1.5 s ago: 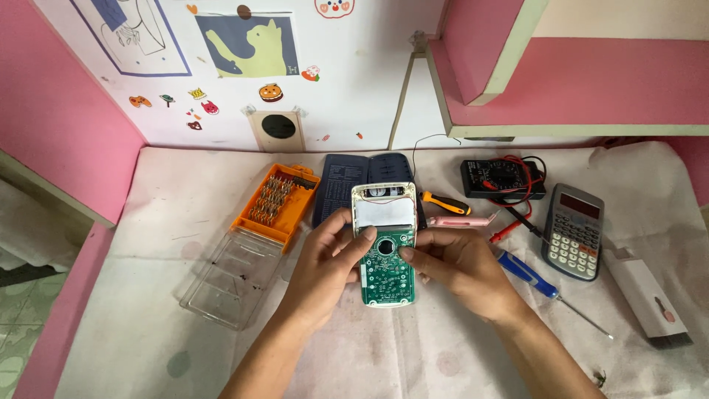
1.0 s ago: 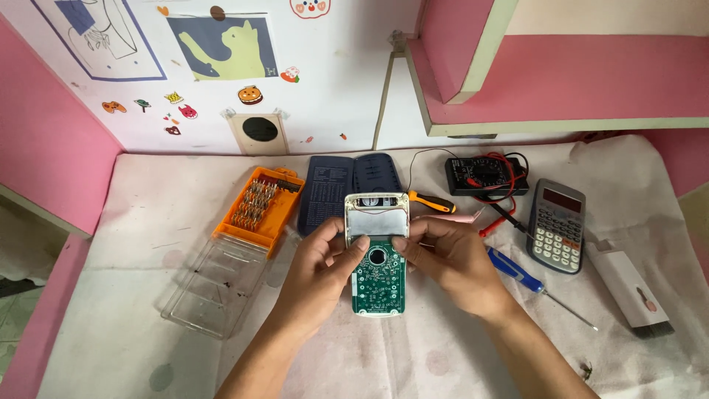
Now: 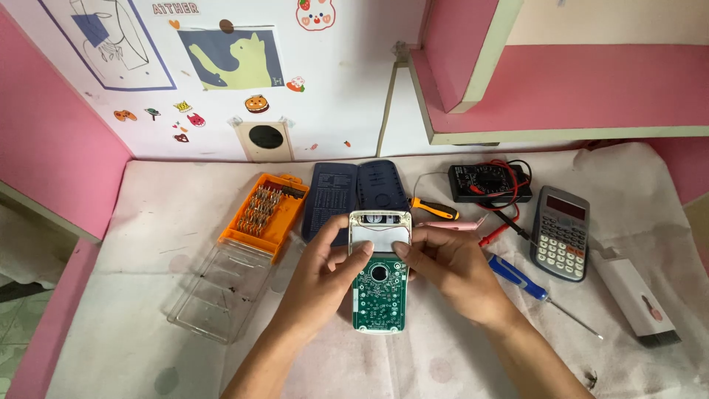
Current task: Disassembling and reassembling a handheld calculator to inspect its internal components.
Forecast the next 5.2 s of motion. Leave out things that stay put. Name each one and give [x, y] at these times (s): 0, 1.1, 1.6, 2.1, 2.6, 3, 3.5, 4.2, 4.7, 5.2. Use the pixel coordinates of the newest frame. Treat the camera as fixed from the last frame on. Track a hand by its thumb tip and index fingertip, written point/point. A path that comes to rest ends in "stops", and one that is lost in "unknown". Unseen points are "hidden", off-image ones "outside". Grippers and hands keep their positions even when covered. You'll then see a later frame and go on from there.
opened calculator with green circuit board: [380, 272] [384, 274] [386, 274] [389, 269] [387, 263] [378, 251] [377, 249] [273, 170] [305, 161] [306, 172]
left hand: [370, 248]/[370, 224] [363, 248]/[363, 225] [360, 243]/[365, 226] [375, 272]/[374, 220] [375, 274]/[363, 212] [365, 264]/[349, 200] [362, 261]/[353, 198] [268, 183]/[259, 138] [299, 172]/[283, 135] [299, 183]/[288, 147]
right hand: [397, 249]/[390, 256] [402, 243]/[390, 249] [412, 233]/[392, 238] [418, 228]/[403, 240] [419, 228]/[402, 236] [404, 257]/[395, 246] [405, 257]/[394, 239] [378, 280]/[371, 276] [322, 292]/[323, 294] [319, 291]/[315, 291]

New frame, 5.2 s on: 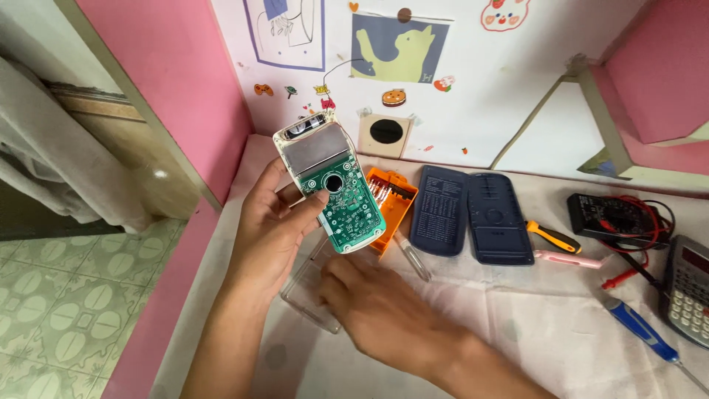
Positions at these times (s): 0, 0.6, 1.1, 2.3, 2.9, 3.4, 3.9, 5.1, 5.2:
opened calculator with green circuit board: [332, 183] [352, 206] [354, 210] [364, 216] [372, 225] [371, 228] [369, 226] [386, 233] [386, 234]
tiny screw: hidden [415, 261] [418, 243] [424, 247] [426, 249] [427, 246] [428, 248] hidden hidden
left hand: [326, 194]/[315, 156] [345, 217]/[336, 182] [346, 222]/[336, 182] [354, 230]/[348, 189] [353, 231]/[352, 190] [350, 234]/[349, 198] [351, 236]/[351, 199] [374, 243]/[366, 207] [374, 243]/[365, 209]
right hand: [338, 307]/[335, 306] [425, 266]/[416, 254] [428, 249]/[426, 240] [434, 250]/[429, 247] [434, 254]/[432, 244] [438, 248]/[435, 240] [440, 249]/[437, 241] [389, 267]/[381, 259] [389, 270]/[387, 259]

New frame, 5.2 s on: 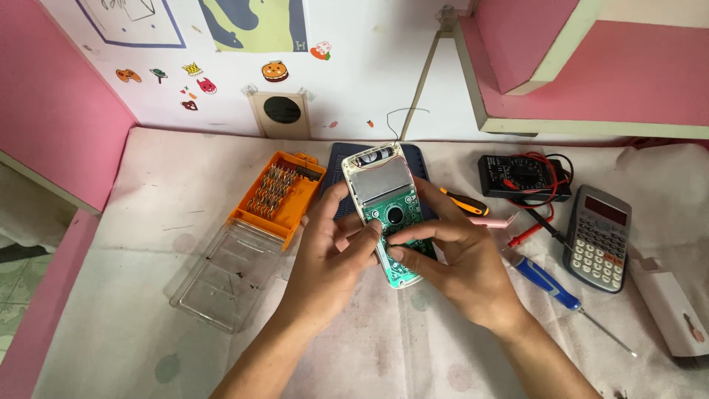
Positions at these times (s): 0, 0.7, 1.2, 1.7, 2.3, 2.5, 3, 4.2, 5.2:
opened calculator with green circuit board: [391, 215] [394, 206] [399, 204] [405, 207] [408, 207] [404, 208] [394, 208] [239, 148] [170, 139]
left hand: [378, 225]/[368, 188] [383, 228]/[379, 183] [387, 234]/[384, 188] [393, 240]/[390, 190] [394, 242]/[390, 194] [394, 240]/[387, 189] [381, 227]/[373, 187] [228, 173]/[204, 133] [160, 164]/[130, 119]
right hand: [393, 253]/[391, 242] [396, 250]/[401, 241] [399, 251]/[407, 241] [401, 251]/[408, 241] [402, 255]/[438, 240] [405, 251]/[447, 218] [406, 247]/[432, 217] [356, 272]/[349, 260] [199, 302]/[214, 304]

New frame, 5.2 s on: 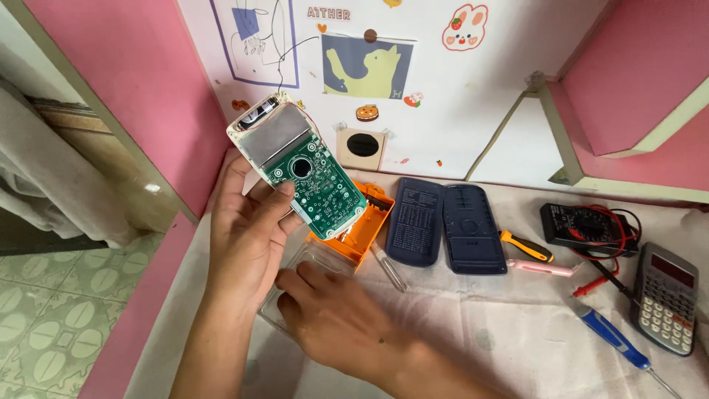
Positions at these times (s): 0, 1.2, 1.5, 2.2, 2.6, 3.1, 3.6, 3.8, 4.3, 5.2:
opened calculator with green circuit board: [298, 166] [442, 240] [452, 242] [469, 253] [469, 254] [464, 252] [466, 254] [467, 255] [471, 255] [477, 262]
tiny screw: hidden [520, 269] [522, 278] [519, 284] [524, 278] [523, 280] [520, 286] [520, 286] [527, 283] [531, 274]
left hand: [291, 187]/[267, 147] [428, 253]/[422, 214] [438, 255]/[433, 215] [456, 266]/[448, 226] [455, 265]/[448, 226] [449, 263]/[440, 223] [452, 264]/[441, 220] [452, 264]/[441, 223] [451, 261]/[449, 227] [455, 267]/[456, 233]
right hand: [289, 311]/[301, 315] [532, 275]/[525, 264] [528, 284]/[537, 269] [524, 293]/[527, 278] [530, 284]/[528, 280] [530, 289]/[528, 284] [528, 297]/[532, 288] [526, 297]/[532, 285] [532, 290]/[528, 286] [532, 286]/[539, 275]

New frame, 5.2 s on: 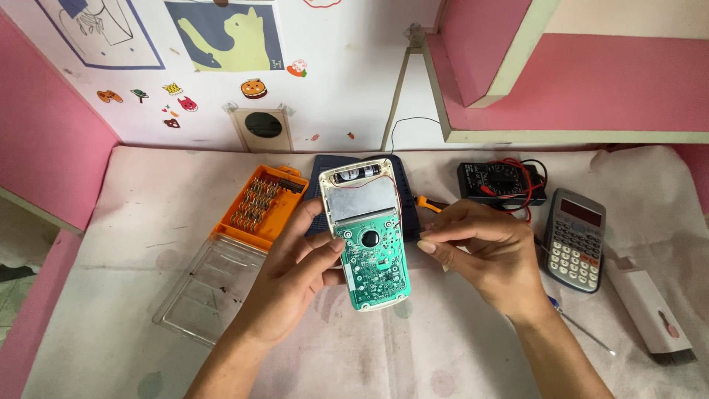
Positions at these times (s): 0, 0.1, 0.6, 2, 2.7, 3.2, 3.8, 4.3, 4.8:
opened calculator with green circuit board: [367, 235] [370, 237] [374, 238] [391, 254] [384, 245] stops
tiny screw: [420, 239] [417, 245] [416, 249] [375, 250] stops
left hand: [340, 243]/[347, 207] [343, 243]/[349, 209] [346, 246]/[352, 211] [376, 262]/[378, 224] [369, 252]/[368, 218] [367, 250]/[366, 215] [370, 254]/[367, 214] stops
right hand: [424, 251]/[426, 239] [421, 255]/[422, 243] [419, 257]/[425, 245] [384, 256]/[375, 242] [388, 257]/[378, 244] [385, 257]/[374, 247] [385, 254]/[373, 245] stops

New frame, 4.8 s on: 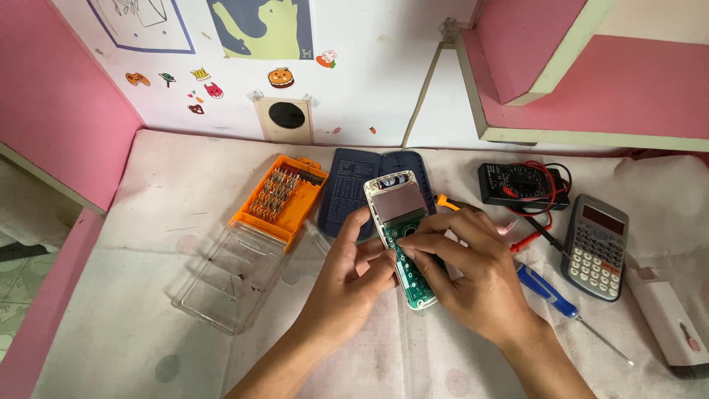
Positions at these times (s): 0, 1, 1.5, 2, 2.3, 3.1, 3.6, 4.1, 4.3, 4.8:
opened calculator with green circuit board: [407, 238] [402, 234] [399, 233] [373, 212] [372, 211] [420, 250] [423, 257] [414, 246] stops
tiny screw: [400, 246] hidden hidden hidden [405, 348] [428, 262] [415, 254] [416, 253] [411, 255] [410, 254]
left hand: [397, 250]/[395, 211] [390, 248]/[388, 210] [381, 242]/[375, 204] [356, 229]/[336, 187] [355, 225]/[342, 189] [403, 271]/[396, 217] [409, 261]/[402, 221] [401, 252]/[399, 216] stops
right hand: [407, 248]/[400, 242] [411, 254]/[394, 239] [423, 244]/[415, 227] [422, 354]/[417, 349] [403, 351]/[402, 355] [435, 267]/[434, 257] [422, 260]/[422, 249] [425, 259]/[421, 249] [417, 260]/[410, 250] [416, 260]/[410, 248]

